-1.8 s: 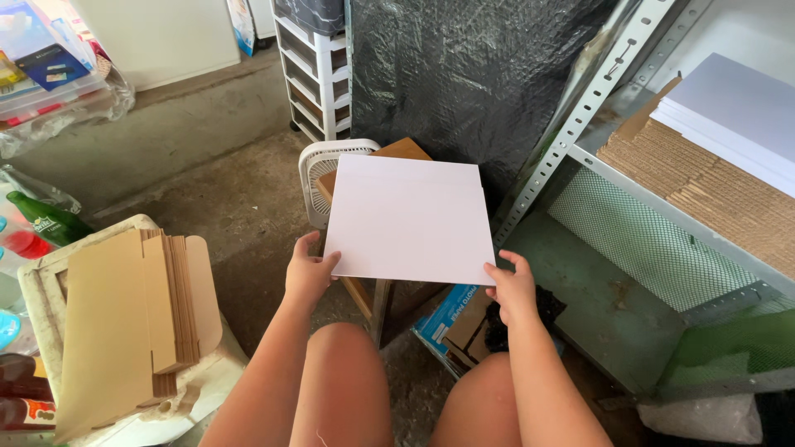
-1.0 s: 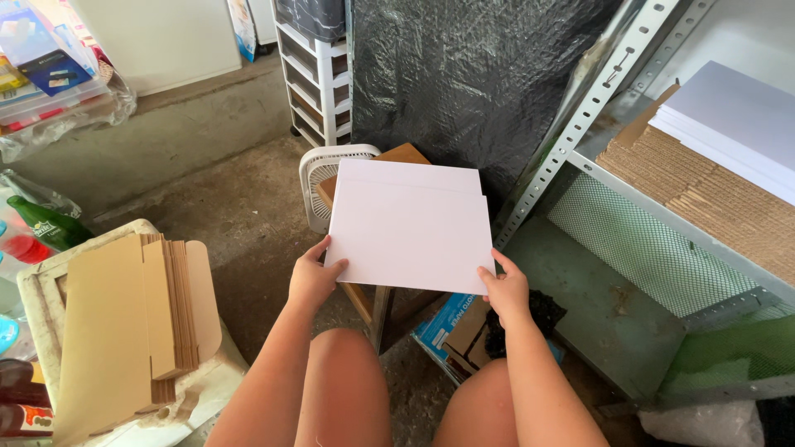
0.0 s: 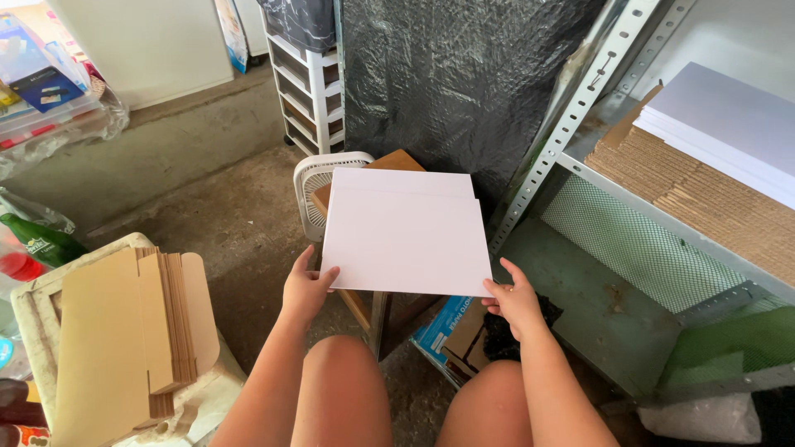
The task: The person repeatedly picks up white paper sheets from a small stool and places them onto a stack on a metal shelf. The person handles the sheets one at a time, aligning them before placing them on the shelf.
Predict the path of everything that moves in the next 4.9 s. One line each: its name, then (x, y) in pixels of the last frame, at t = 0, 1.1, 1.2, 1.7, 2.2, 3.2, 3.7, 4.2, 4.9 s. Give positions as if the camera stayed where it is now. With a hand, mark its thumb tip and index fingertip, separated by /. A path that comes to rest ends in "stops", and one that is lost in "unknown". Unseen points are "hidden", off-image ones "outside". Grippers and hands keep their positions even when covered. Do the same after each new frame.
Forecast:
white paper sheet: (405, 242) (493, 255) (524, 259) (699, 238) (768, 164) (768, 119) (756, 124) (742, 132) (741, 131)
left hand: (335, 271)/(308, 249) (397, 279)/(383, 257) (426, 287)/(411, 254) (590, 257)/(556, 200) (673, 167)/(649, 130) (679, 111)/(670, 92) (670, 115)/(664, 98) (660, 119)/(651, 104) (653, 124)/(646, 111)
right hand: (486, 281)/(504, 261) (627, 356)/(628, 332) (679, 377)/(685, 353) outside outside outside outside outside outside

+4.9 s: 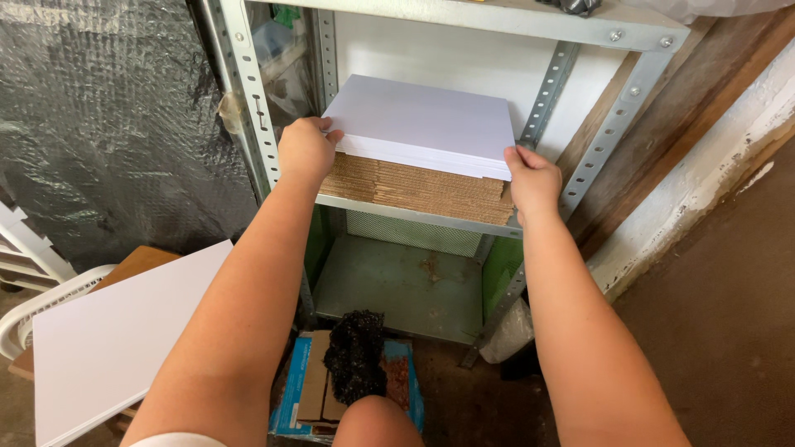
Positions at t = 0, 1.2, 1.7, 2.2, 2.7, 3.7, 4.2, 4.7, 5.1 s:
left hand: (336, 140)/(328, 130) (329, 135)/(332, 127) (328, 146)/(332, 127) (334, 164)/(317, 121) (246, 322)/(242, 303) (85, 444)/(52, 417) (104, 425)/(83, 406) (91, 434)/(82, 410) (86, 437)/(80, 413)
right hand: (505, 148)/(515, 147) (497, 163)/(510, 151) (502, 163)/(511, 153) (514, 166)/(522, 149) (428, 238)/(430, 227) (245, 349)/(253, 316) (247, 345)/(254, 318) (250, 342)/(253, 318) (258, 336)/(256, 319)

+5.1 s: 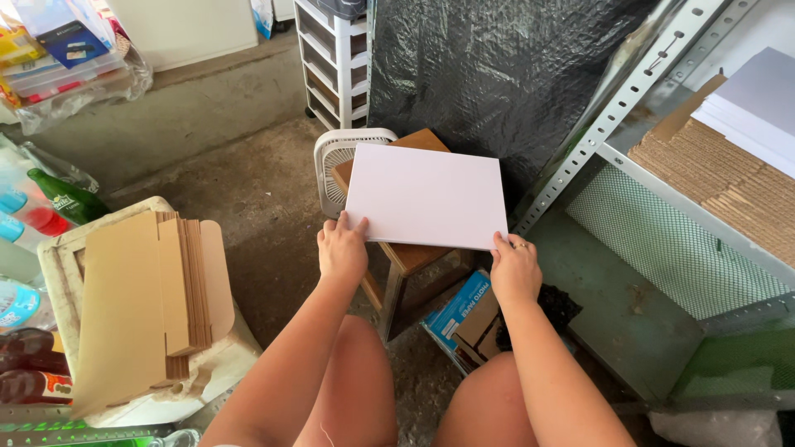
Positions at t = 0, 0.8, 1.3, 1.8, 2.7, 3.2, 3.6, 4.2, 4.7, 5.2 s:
white paper sheet: (426, 195) (426, 195) (425, 194) (425, 195) (426, 211) (427, 223) (426, 227) (426, 227) (428, 226) (440, 228)
left hand: (363, 242)/(365, 224) (364, 243)/(358, 222) (362, 224)/(348, 217) (364, 223)/(350, 217) (354, 249)/(343, 234) (352, 252)/(331, 226) (358, 256)/(341, 230) stops
right hand: (494, 249)/(497, 235) (494, 253)/(498, 236) (496, 249)/(506, 239) (498, 244)/(508, 240) (500, 264)/(516, 258) (509, 271)/(525, 259) (505, 267)/(517, 252) (505, 269)/(517, 253) (505, 270)/(516, 258) (525, 282)/(529, 267)

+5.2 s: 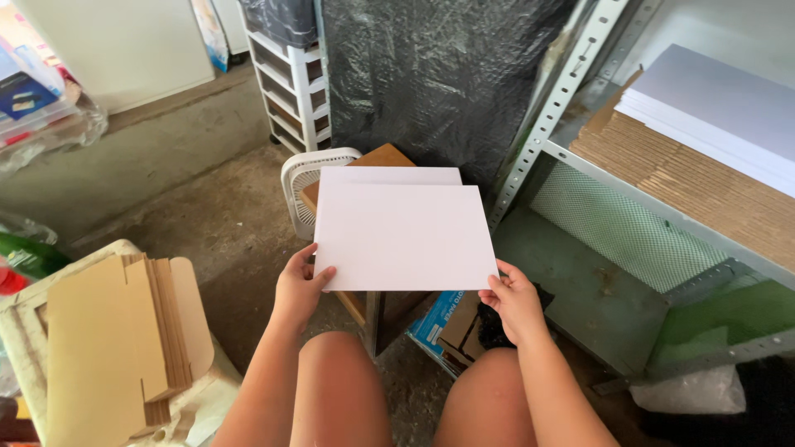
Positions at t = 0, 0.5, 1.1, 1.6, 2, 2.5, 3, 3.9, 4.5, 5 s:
white paper sheet: (405, 236) (498, 236) (663, 192) (746, 132) (758, 109) (768, 86) (747, 99) (724, 115) stops
left hand: (330, 269)/(313, 247) (401, 264)/(394, 236) (531, 205)/(520, 178) (624, 129)/(614, 104) (651, 97)/(639, 76) (645, 103)/(641, 58) (631, 114)/(635, 69) (625, 103)/(614, 90) stops
right hand: (493, 277)/(496, 263) (630, 333)/(631, 304) outside outside outside outside outside outside outside outside

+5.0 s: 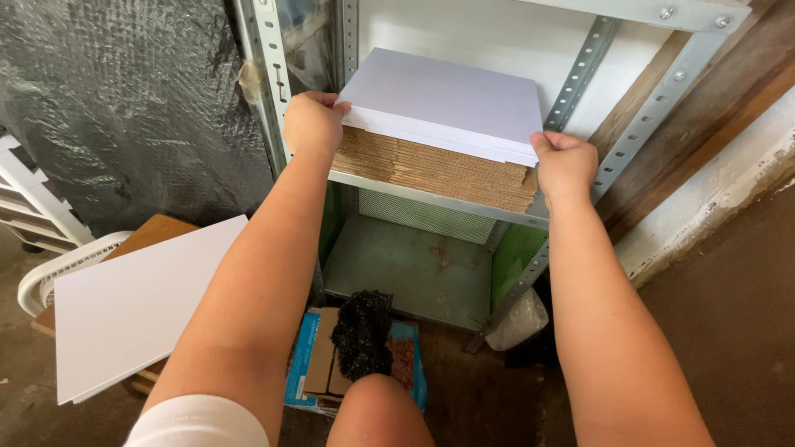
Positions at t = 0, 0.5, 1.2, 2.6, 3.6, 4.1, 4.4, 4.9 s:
white paper sheet: (446, 96) (447, 95) (420, 86) stops
white paper sheet: (137, 302) (137, 302) (137, 302) (170, 296) (170, 294) (171, 294) (168, 295) (172, 303)
left hand: (345, 113)/(335, 107) (346, 112)/(337, 106) (280, 225)/(278, 218) (58, 406)/(47, 402) (81, 389)/(64, 381) (80, 390)/(63, 385) (72, 395)/(57, 388) (70, 407)/(60, 395)
right hand: (533, 135)/(541, 134) (533, 135)/(542, 135) (509, 174)/(511, 165) (278, 297)/(290, 287) (274, 297)/(281, 286) (279, 295)/(285, 286) (280, 296)/(285, 286) (282, 302)/(285, 292)

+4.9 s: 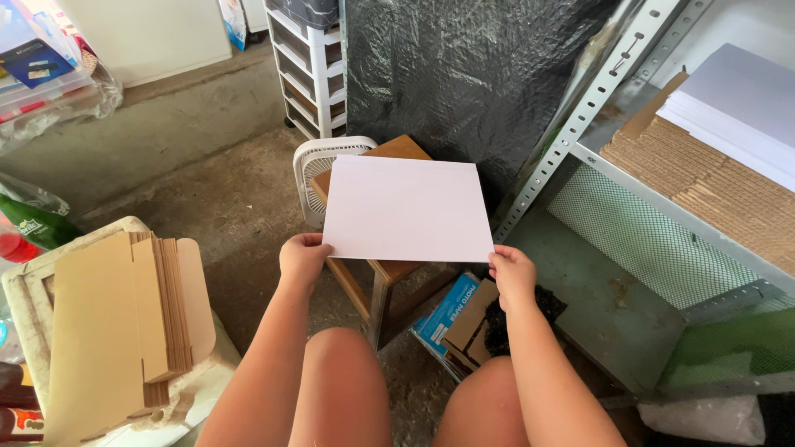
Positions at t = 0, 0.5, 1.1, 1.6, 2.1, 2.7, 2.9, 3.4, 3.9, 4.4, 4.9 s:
white paper sheet: (407, 212) (406, 228) (403, 237) (403, 237) (403, 237) (402, 237) (402, 238) (403, 240) (449, 257) (647, 264) outside
left hand: (331, 252)/(325, 240) (324, 274)/(318, 262) (335, 288)/(313, 253) (336, 289)/(314, 254) (335, 291)/(307, 252) (331, 286)/(310, 253) (330, 280)/(312, 252) (325, 282)/(311, 253) (352, 306)/(335, 264) (456, 288)/(439, 230) (619, 199)/(601, 159)
right hand: (490, 255)/(493, 248) (492, 275)/(495, 266) (486, 285)/(498, 265) (486, 285)/(496, 266) (489, 282)/(500, 265) (489, 283)/(495, 266) (488, 282)/(497, 265) (489, 282)/(497, 262) (567, 329)/(567, 300) outside outside

